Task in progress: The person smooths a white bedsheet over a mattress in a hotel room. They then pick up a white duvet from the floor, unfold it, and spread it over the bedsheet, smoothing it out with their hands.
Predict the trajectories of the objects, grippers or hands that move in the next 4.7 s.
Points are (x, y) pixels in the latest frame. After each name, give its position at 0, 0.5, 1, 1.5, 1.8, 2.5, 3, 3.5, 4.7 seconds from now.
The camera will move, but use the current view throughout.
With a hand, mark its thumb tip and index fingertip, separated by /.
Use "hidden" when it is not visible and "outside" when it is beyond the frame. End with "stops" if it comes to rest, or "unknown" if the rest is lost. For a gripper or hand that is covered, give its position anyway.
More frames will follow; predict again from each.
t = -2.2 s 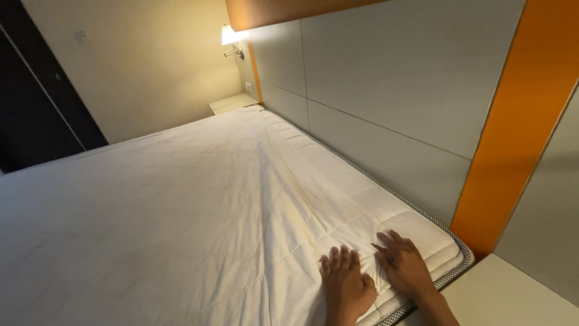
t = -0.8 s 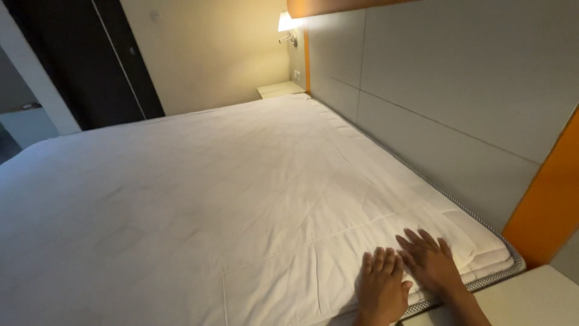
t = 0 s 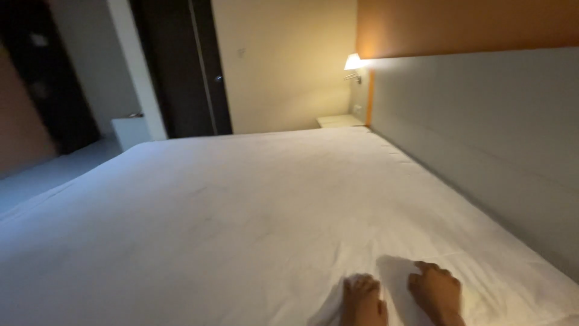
white bedsheet: (249, 204) (214, 211) (209, 210) (217, 212) (216, 215) (209, 213) (201, 224) (216, 218) (232, 197)
left hand: (384, 307)/(377, 284) (288, 305)/(276, 284) (285, 312)/(271, 287) (268, 310)/(257, 288) (242, 305)/(233, 285) (239, 307)/(227, 285) (235, 321)/(221, 297) outside/(236, 306) (146, 267)/(128, 263)
right hand: (416, 280)/(417, 265) (300, 292)/(298, 275) (290, 306)/(293, 279) (278, 305)/(280, 282) (254, 304)/(260, 278) (247, 307)/(256, 277) (245, 314)/(252, 287) (266, 320)/(268, 297) (156, 261)/(148, 247)

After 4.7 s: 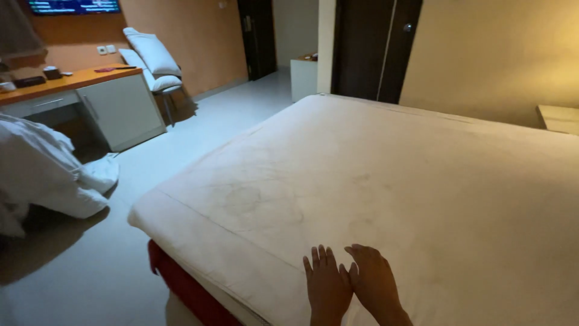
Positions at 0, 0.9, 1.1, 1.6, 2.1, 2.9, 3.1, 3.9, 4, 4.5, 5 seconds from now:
left hand: (343, 265)/(326, 249) (262, 174)/(227, 158) (228, 161)/(200, 145) (209, 150)/(193, 141) (193, 142)/(184, 129) (156, 91)/(157, 81) (149, 84)/(152, 75) (115, 49)/(125, 45) (111, 45)/(121, 41) (121, 45)/(129, 41) (150, 43)/(157, 39)
right hand: (354, 266)/(348, 247) (307, 172)/(321, 147) (278, 150)/(291, 130) (239, 137)/(248, 121) (199, 117)/(209, 100) (183, 79)/(199, 66) (168, 70)/(185, 61) (126, 49)/(142, 42) (122, 46)/(140, 40) (130, 43)/(143, 36) (150, 37)/(161, 31)

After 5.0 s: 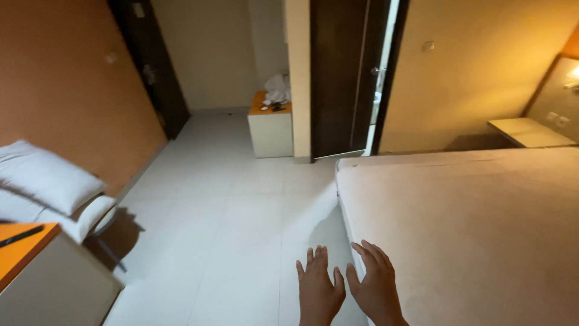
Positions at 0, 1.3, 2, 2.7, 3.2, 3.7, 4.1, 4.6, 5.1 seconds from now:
left hand: (336, 270)/(322, 249) (311, 174)/(308, 161) (278, 130)/(278, 123) (297, 106)/(297, 100) (321, 101)/(324, 97) (339, 103)/(346, 97) (355, 101)/(364, 96) (370, 107)/(382, 104) (371, 100)/(384, 99)
right hand: (350, 267)/(355, 246) (319, 170)/(325, 158) (284, 128)/(289, 120) (303, 102)/(307, 96) (326, 98)/(332, 92) (342, 97)/(349, 91) (360, 102)/(369, 96) (373, 108)/(384, 104) (371, 104)/(381, 100)

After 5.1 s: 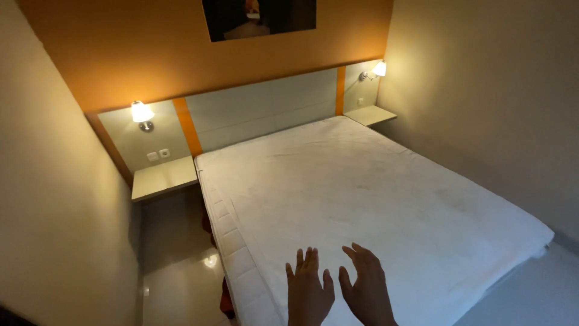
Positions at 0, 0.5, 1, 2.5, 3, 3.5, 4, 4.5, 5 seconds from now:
left hand: (326, 272)/(312, 251) (300, 261)/(288, 241) (287, 243)/(274, 227) (299, 291)/(299, 263) (306, 296)/(307, 265) outside/(325, 294) outside outside outside
right hand: (342, 271)/(346, 246) (314, 255)/(318, 234) (297, 239)/(300, 219) (321, 301)/(336, 283) (319, 306)/(335, 286) outside outside outside outside

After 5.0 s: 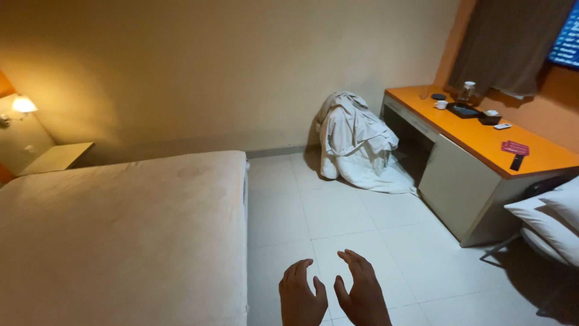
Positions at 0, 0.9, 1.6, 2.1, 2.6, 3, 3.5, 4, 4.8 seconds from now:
left hand: (315, 281)/(309, 261) (346, 219)/(340, 208) (359, 200)/(351, 189) (358, 197)/(351, 184) (392, 169)/(382, 160) (401, 159)/(391, 151) (403, 150)/(393, 143) (395, 144)/(385, 137) (387, 117)/(377, 112)
right hand: (339, 280)/(340, 251) (362, 214)/(362, 194) (375, 199)/(375, 180) (378, 196)/(380, 177) (406, 171)/(405, 155) (419, 160)/(418, 145) (421, 150)/(421, 135) (410, 141)/(410, 128) (398, 116)/(397, 105)

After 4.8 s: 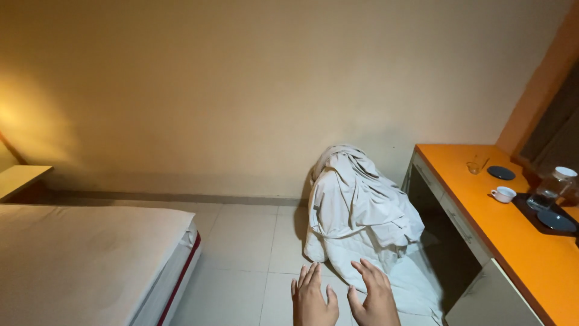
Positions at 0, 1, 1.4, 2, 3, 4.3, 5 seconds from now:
left hand: (327, 290)/(316, 267) (338, 217)/(327, 201) (333, 204)/(323, 191) (335, 196)/(327, 184) (340, 164)/(331, 156) (333, 139)/(326, 131) (333, 153)/(329, 147)
right hand: (353, 289)/(354, 264) (355, 214)/(356, 195) (349, 199)/(349, 183) (353, 190)/(355, 175) (356, 156)/(355, 144) (347, 129)/(348, 119) (344, 145)/(346, 137)

